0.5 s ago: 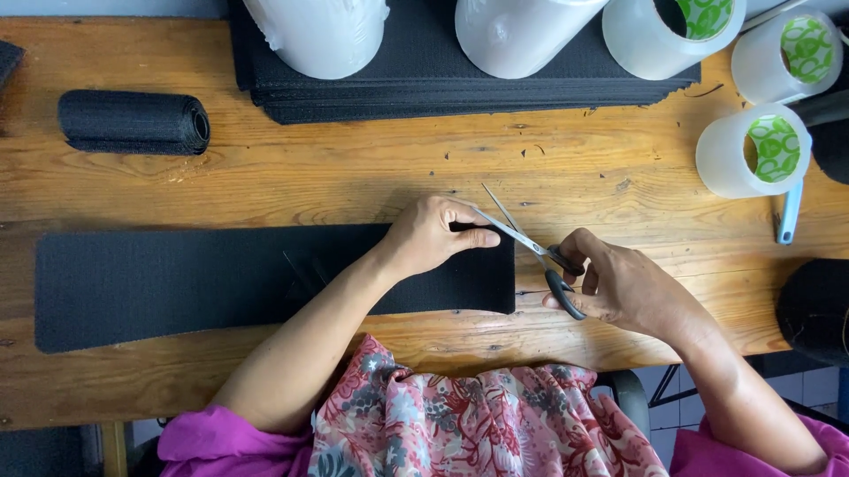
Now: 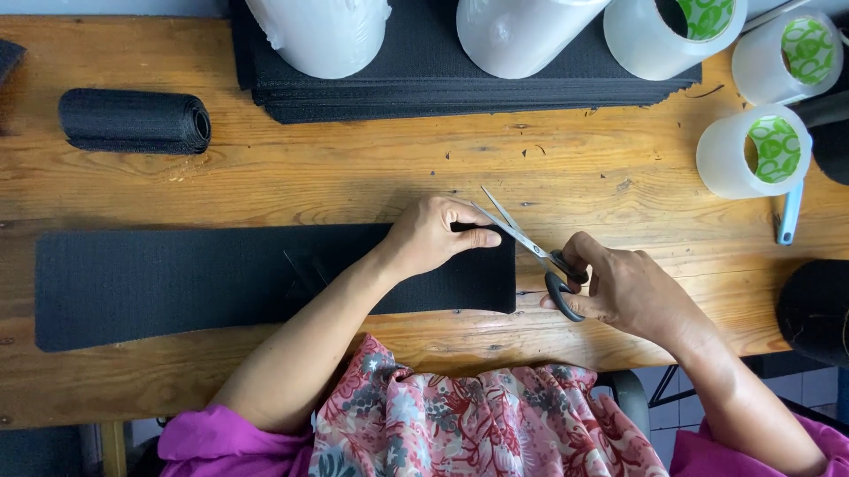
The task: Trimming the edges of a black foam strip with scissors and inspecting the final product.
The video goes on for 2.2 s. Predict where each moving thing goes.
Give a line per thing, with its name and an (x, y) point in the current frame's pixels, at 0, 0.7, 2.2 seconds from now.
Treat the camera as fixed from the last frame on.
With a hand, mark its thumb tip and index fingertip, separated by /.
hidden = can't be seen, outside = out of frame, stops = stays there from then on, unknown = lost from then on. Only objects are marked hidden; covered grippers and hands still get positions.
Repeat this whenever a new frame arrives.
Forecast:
black-handled scissors: (543, 254) (543, 255) (580, 237)
right hand: (547, 304)/(576, 275) (548, 294)/(582, 278) (589, 273)/(621, 254)

